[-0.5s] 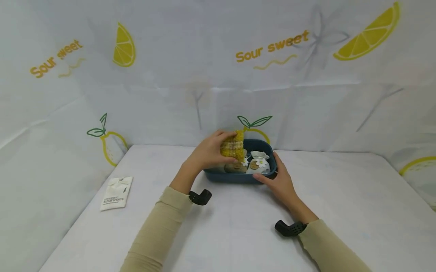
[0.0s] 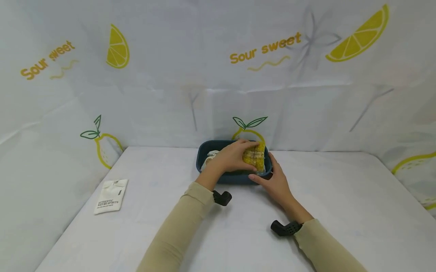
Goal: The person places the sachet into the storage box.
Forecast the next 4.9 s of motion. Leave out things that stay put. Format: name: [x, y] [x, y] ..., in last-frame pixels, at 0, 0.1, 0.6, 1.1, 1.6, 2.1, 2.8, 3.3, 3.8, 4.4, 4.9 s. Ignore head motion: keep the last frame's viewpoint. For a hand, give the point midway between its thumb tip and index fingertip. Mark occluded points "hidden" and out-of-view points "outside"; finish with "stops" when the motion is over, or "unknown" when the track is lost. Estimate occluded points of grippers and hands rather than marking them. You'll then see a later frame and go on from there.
white sachet with black print: [111, 196] [111, 196] [111, 196] [111, 196] [111, 196] [111, 196] [111, 196] [118, 187] [118, 187] [121, 182] [142, 169]
left hand: [264, 157] [265, 159] [266, 161] [251, 159] [195, 164] [152, 173] [134, 186] [126, 187] [126, 190] [131, 182] [156, 166]

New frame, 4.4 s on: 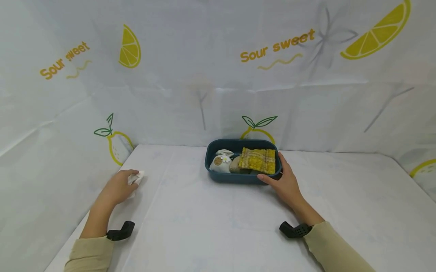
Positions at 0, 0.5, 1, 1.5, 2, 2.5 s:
white sachet with black print: [134, 179] [156, 167] [200, 149] [229, 144] [240, 152] [238, 153]
left hand: [142, 180] [165, 164] [206, 147] [233, 145] [244, 152] [245, 154]

